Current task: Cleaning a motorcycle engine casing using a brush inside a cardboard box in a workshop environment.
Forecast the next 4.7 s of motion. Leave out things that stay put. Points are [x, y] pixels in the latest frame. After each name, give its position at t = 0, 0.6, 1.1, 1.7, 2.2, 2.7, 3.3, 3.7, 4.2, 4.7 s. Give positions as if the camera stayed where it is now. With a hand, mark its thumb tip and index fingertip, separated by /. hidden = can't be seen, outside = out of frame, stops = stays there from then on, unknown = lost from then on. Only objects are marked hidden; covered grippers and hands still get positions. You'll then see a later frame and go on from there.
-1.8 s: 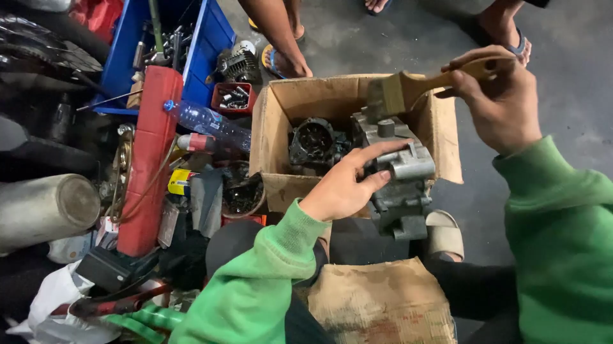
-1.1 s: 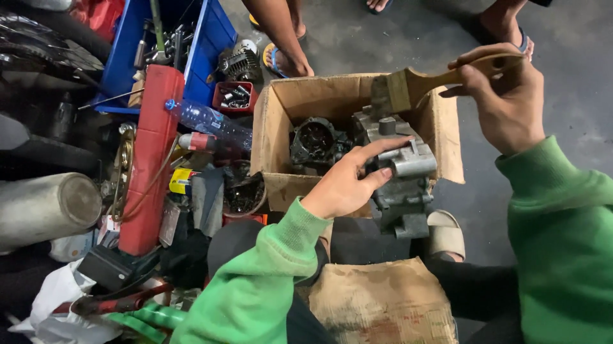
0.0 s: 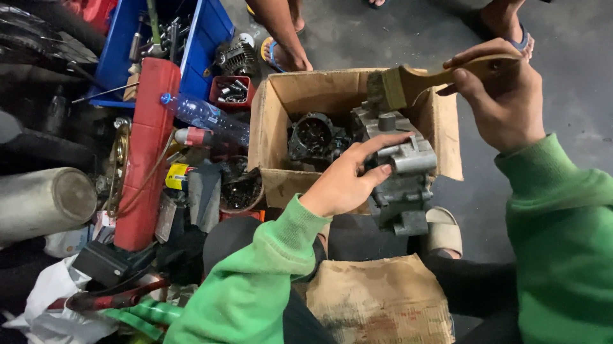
wooden-handled paintbrush: [435, 78] [435, 79] [432, 81] [438, 76] [448, 75] [452, 67] [427, 85] [435, 76] [443, 64] [435, 74]
grey metal engine casing: [396, 166] [394, 165] [398, 168] [398, 166] [405, 170] [407, 172] stops
left hand: [386, 168]/[408, 135] [384, 167]/[407, 133] [388, 170]/[411, 137] [391, 169]/[412, 136] [412, 193]/[425, 147] [406, 194]/[423, 150] [409, 197]/[427, 153] stops
right hand: [453, 71]/[457, 64] [452, 70]/[454, 62] [449, 72]/[455, 66] [470, 65]/[471, 55] [468, 58]/[474, 54] [484, 53]/[485, 46] [445, 79]/[443, 69] [449, 72]/[450, 62] [470, 60]/[471, 49] [460, 69]/[456, 57]

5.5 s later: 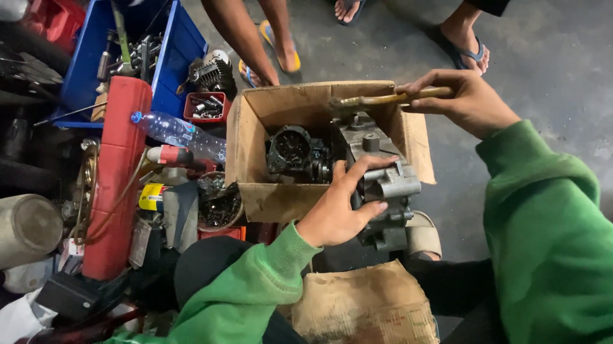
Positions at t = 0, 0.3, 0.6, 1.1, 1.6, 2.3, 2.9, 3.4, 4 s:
wooden-handled paintbrush: [391, 98] [400, 103] [414, 81] [404, 89] [400, 89] [401, 92] [431, 73] [418, 96] [442, 63]
left hand: [380, 208]/[392, 161] [384, 208]/[400, 164] [382, 202]/[393, 157] [383, 203]/[395, 157] [385, 205]/[399, 159] [389, 198]/[397, 157] [397, 202]/[396, 165] [410, 217]/[399, 184] [393, 196]/[386, 168]
right hand: [415, 106]/[410, 95] [427, 113]/[421, 102] [440, 84]/[436, 76] [428, 93]/[422, 81] [424, 91]/[418, 83] [421, 94]/[418, 80] [462, 53]/[455, 60] [441, 61]/[442, 79] [456, 50]/[456, 54]

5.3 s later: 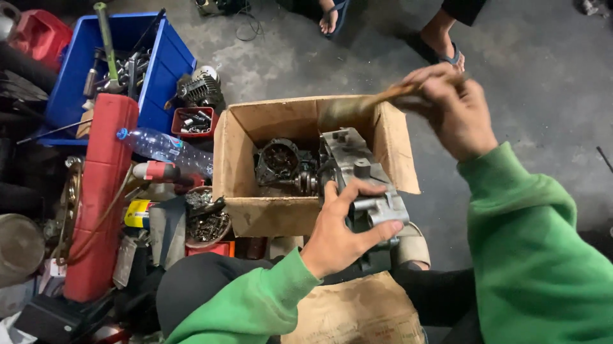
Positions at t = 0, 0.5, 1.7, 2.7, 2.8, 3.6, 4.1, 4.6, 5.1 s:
wooden-handled paintbrush: [385, 96] [409, 118] [426, 104] [423, 103] [431, 95] [414, 97] [414, 103] [412, 102] [404, 87]
grey metal engine casing: [363, 198] [372, 202] [376, 200] [370, 195] [368, 194] [366, 195] stops
left hand: [396, 230]/[383, 196] [402, 236]/[394, 206] [397, 233]/[392, 202] [387, 225]/[382, 199] [388, 221]/[380, 198] [382, 216]/[377, 195] stops
right hand: [425, 85]/[416, 84] [454, 101]/[446, 97] [452, 65]/[452, 71] [448, 59]/[450, 63] [448, 57]/[454, 61] [443, 56]/[448, 62] [441, 58]/[437, 74] [440, 53]/[440, 69] [417, 78]/[409, 75]

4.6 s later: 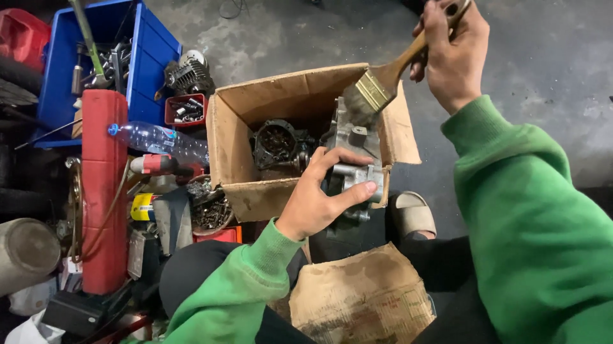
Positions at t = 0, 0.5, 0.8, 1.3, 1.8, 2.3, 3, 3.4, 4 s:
wooden-handled paintbrush: [403, 63] [392, 46] [399, 50] [397, 70] [387, 69] [374, 75] [389, 49] [360, 50] [415, 113]
grey metal engine casing: [355, 169] [354, 168] [352, 170] [350, 169] [350, 169] [351, 171] [349, 168] [351, 171] [342, 180]
right hand: [431, 2]/[432, 22] [405, 34]/[397, 32] [410, 29]/[411, 34] [417, 19]/[406, 44] [400, 38]/[388, 51] [379, 80]/[373, 69] [390, 40]/[395, 31] [352, 43]/[354, 29] [426, 122]/[456, 103]

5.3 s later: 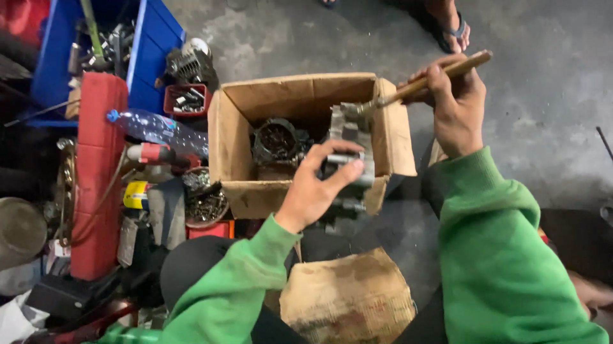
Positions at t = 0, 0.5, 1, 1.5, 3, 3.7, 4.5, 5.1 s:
wooden-handled paintbrush: [407, 91] [404, 91] [414, 86] [416, 89] [412, 85] [412, 82] [390, 101] [397, 96]
left hand: [364, 167]/[361, 146] [359, 150]/[357, 138] [359, 149]/[360, 136] [360, 149]/[359, 137] [362, 162]/[357, 146] [362, 167]/[360, 153] [361, 179]/[361, 165] [364, 182]/[363, 166]
right hand: [432, 62]/[426, 69] [425, 72]/[423, 74] [436, 69]/[433, 73] [440, 67]/[435, 72] [424, 73]/[425, 74] [426, 70]/[425, 73] [409, 93]/[412, 92] [420, 82]/[420, 81]

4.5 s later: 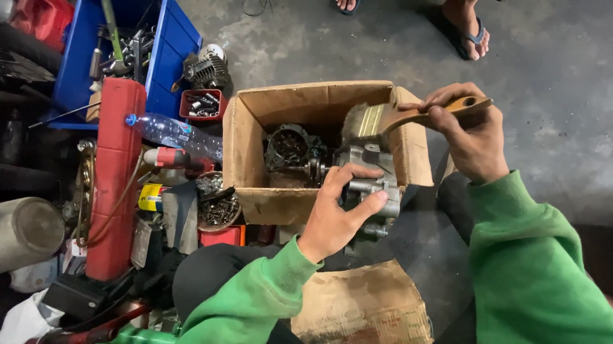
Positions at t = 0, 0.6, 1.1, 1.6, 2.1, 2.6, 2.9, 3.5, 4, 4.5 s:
wooden-handled paintbrush: [412, 116] [419, 110] [420, 108] [421, 107] [426, 102] [414, 113] [423, 110] [412, 109] [409, 107] [434, 101]
left hand: [381, 196]/[381, 182] [385, 200]/[383, 183] [384, 199]/[384, 180] [379, 186]/[379, 173] [377, 183]/[379, 169] [378, 185]/[378, 170] [379, 183]/[380, 169] [378, 184]/[378, 168] [384, 182]/[380, 163] [382, 194]/[386, 181]
right hand: [433, 108]/[436, 107] [444, 96]/[444, 96] [448, 93]/[447, 93] [445, 94]/[444, 96] [456, 94]/[450, 93] [441, 105]/[434, 102] [449, 98]/[446, 99] [423, 111]/[423, 103] [416, 106]/[420, 96] [459, 85]/[459, 90]

